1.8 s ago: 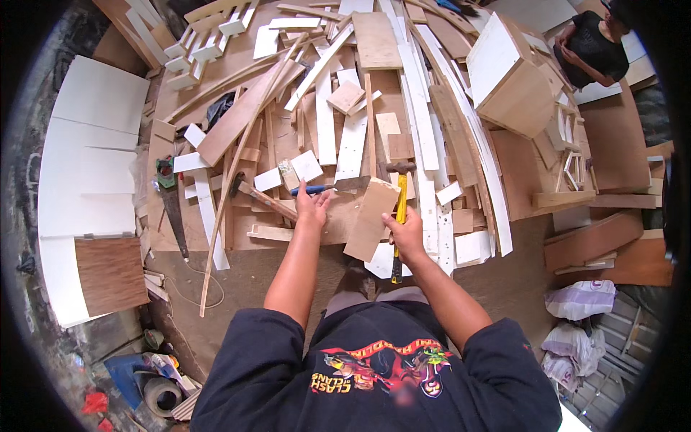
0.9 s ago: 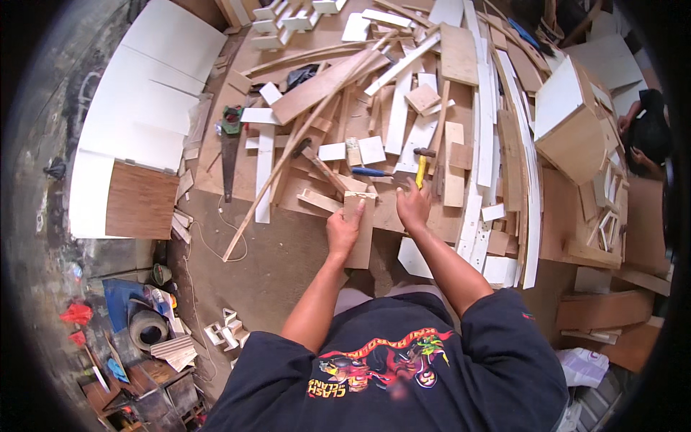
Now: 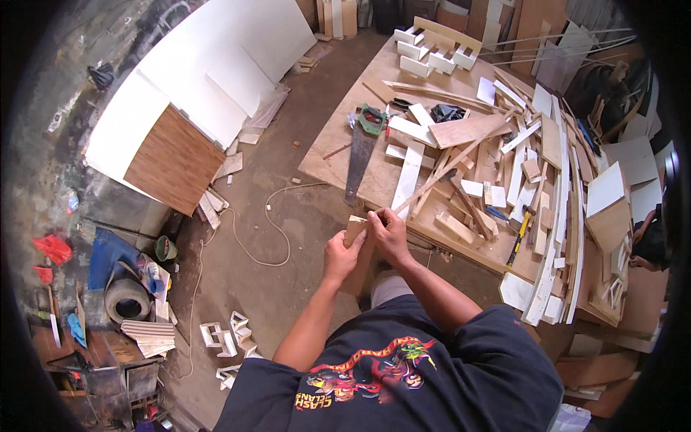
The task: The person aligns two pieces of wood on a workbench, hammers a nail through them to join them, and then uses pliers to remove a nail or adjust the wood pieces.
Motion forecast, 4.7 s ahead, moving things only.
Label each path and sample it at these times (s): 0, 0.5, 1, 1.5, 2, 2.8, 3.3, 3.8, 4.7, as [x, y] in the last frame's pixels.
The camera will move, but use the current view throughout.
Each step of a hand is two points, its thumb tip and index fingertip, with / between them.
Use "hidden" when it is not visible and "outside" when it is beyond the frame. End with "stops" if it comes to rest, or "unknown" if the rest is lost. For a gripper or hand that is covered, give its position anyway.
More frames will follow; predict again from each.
small rectangular plywood piece: [357, 251] [320, 206] [308, 178] [317, 142] [325, 123] [343, 89] [360, 86] [363, 64] [342, 33]
red-handled pliers: hidden [388, 124] [388, 124] [388, 124] [388, 124] [387, 124] [388, 126] [394, 86] [336, 30]
left hand: [364, 232]/[358, 236] [329, 188]/[325, 195] [320, 164]/[321, 172] [333, 129]/[327, 139] [342, 116]/[333, 123] [359, 88]/[350, 88] [374, 85]/[366, 86] [375, 62]/[369, 65] [346, 31]/[351, 35]
right hand: [370, 212]/[373, 219] [336, 176]/[337, 180] [331, 158]/[336, 161] [350, 141]/[354, 149] [373, 138]/[389, 148] [378, 129]/[397, 141] [379, 135]/[394, 142] [388, 90]/[403, 97] [331, 46]/[341, 42]

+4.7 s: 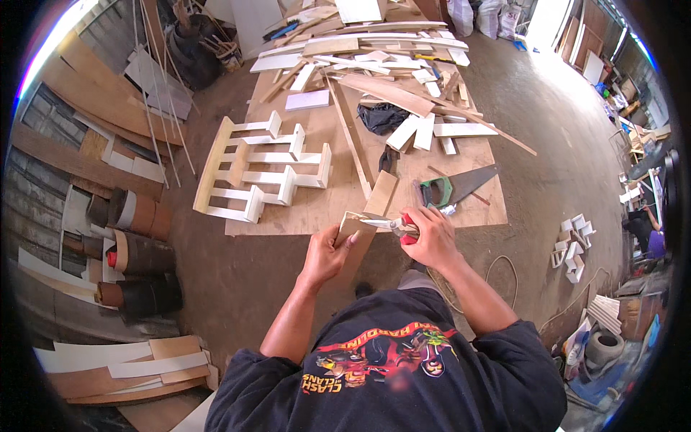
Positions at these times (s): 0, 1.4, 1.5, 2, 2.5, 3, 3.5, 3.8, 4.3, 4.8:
small rectangular plywood piece: [352, 248] [444, 253] [434, 251] [419, 249] [417, 242] [412, 245] [409, 249] [409, 252] [411, 250] [414, 248]
red-handled pliers: [396, 226] [498, 221] [500, 224] [477, 231] [477, 224] [469, 228] [463, 230] [457, 229] [459, 228] [466, 228]
left hand: [355, 235]/[351, 229] [456, 236]/[443, 235] [445, 230]/[435, 229] [426, 230]/[420, 222] [428, 222]/[424, 214] [425, 225]/[423, 217] [421, 232]/[418, 223] [420, 233]/[417, 226] [421, 231]/[417, 224] [423, 228]/[419, 222]
right hand: [409, 236]/[406, 214] [488, 239]/[493, 214] [490, 238]/[497, 211] [470, 246]/[478, 219] [468, 241]/[477, 219] [465, 242]/[470, 215] [459, 245]/[465, 215] [456, 244]/[459, 217] [455, 244]/[463, 213] [461, 243]/[469, 212]

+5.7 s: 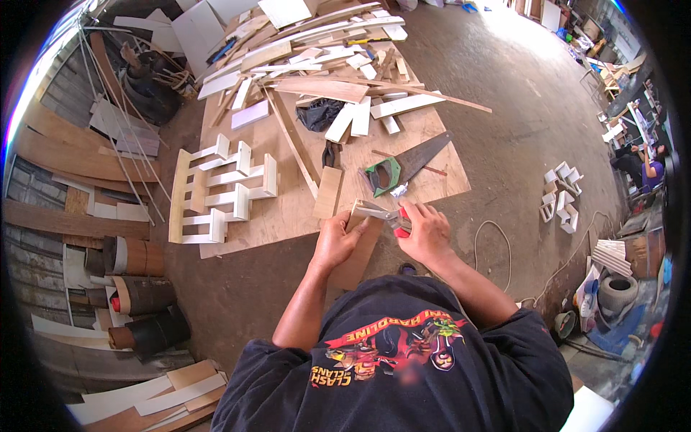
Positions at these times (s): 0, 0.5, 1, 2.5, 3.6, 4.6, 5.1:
small rectangular plywood piece: [357, 246] [353, 247] [354, 235] [347, 219] [350, 230] [347, 237] [343, 245]
left hand: [367, 222]/[364, 222] [362, 221]/[359, 223] [357, 217]/[354, 209] [349, 226]/[352, 189] [357, 216]/[364, 207] [351, 219]/[358, 211] [355, 221]/[359, 216]
right hand: [404, 230]/[404, 202] [394, 230]/[398, 207] [379, 232]/[391, 215] [402, 230]/[403, 203] [403, 232]/[409, 214] [398, 240]/[406, 233] [404, 232]/[410, 210]

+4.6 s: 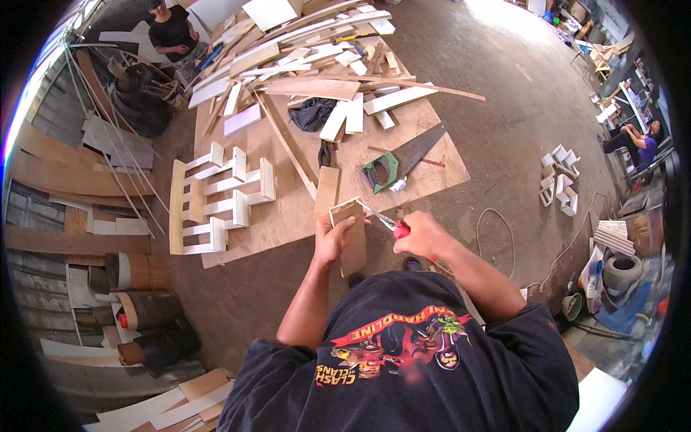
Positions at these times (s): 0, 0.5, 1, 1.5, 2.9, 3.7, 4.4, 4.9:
small rectangular plywood piece: [350, 237] [347, 246] [346, 245] [355, 246] [312, 260] [321, 212] [327, 206] [343, 241]
red-handled pliers: [392, 225] [396, 212] [397, 211] [408, 211] [357, 215] [342, 175] stops
dark folded sandpaper: [362, 176] [362, 176] [362, 176] [362, 176] [362, 176] [371, 171] [329, 167] [346, 216]
left hand: [353, 218]/[359, 210] [357, 220]/[361, 215] [359, 218]/[360, 213] [373, 220]/[370, 216] [311, 231]/[311, 230] [326, 191]/[323, 191] [308, 179]/[330, 175] [303, 209]/[342, 199]
right hand: [401, 235]/[409, 229] [407, 227]/[412, 205] [411, 225]/[414, 203] [419, 226]/[424, 203] [353, 226]/[371, 213] [357, 182]/[359, 174] [343, 185]/[339, 165] [351, 220]/[355, 198]

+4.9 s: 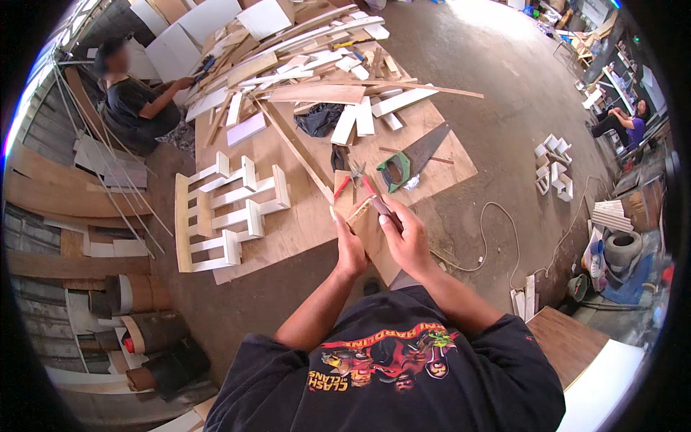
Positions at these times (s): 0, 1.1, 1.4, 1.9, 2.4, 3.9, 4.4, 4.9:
small rectangular plywood piece: [374, 240] [473, 238] [480, 238] [484, 242] stops
dark folded sandpaper: [385, 212] [506, 220] [515, 225] [517, 229] [519, 228] [516, 232] [511, 228] [507, 231]
left hand: [332, 211]/[368, 198] [446, 216]/[457, 197] [456, 223]/[467, 203] [459, 229]/[469, 206] [461, 227]/[469, 203] [466, 236]/[471, 206] [463, 237]/[473, 203] [459, 239]/[470, 207]
right hand: [384, 216]/[387, 195] [488, 222]/[484, 206] [491, 231]/[488, 217] [494, 233]/[490, 220] [497, 233]/[494, 220] [495, 235]/[492, 223] [491, 233]/[487, 221] [486, 238]/[483, 226]

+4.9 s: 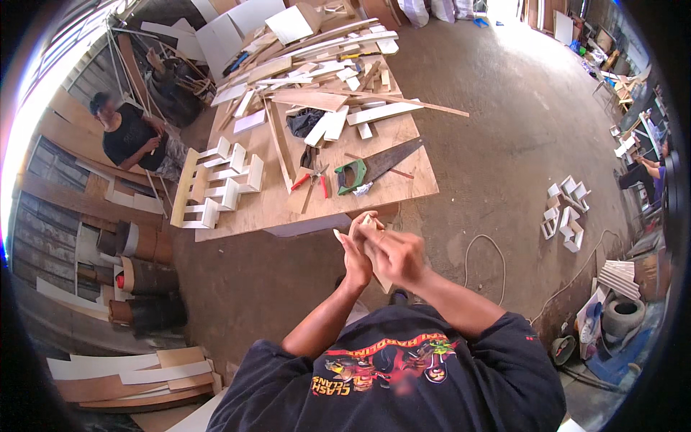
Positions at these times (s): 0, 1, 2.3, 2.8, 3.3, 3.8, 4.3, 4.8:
small rectangular plywood piece: [377, 255] [380, 258] [548, 161] [550, 126] [557, 115] [538, 94] [517, 74] [514, 57]
dark folded sandpaper: [365, 234] [376, 227] [548, 151] [552, 117] [560, 91] [539, 69] [519, 50] [510, 40]
left hand: [336, 235]/[375, 213] [340, 235]/[373, 216] [534, 138]/[548, 145] [538, 108]/[548, 112] [544, 94]/[541, 95] [522, 74]/[518, 77] [500, 57]/[497, 59] [497, 44]/[496, 45]
right hand: [370, 245]/[363, 229] [384, 235]/[379, 220] [548, 160]/[549, 146] [556, 127]/[554, 114] [564, 95]/[561, 87] [543, 73]/[539, 66] [521, 52]/[516, 46] [513, 43]/[508, 37]

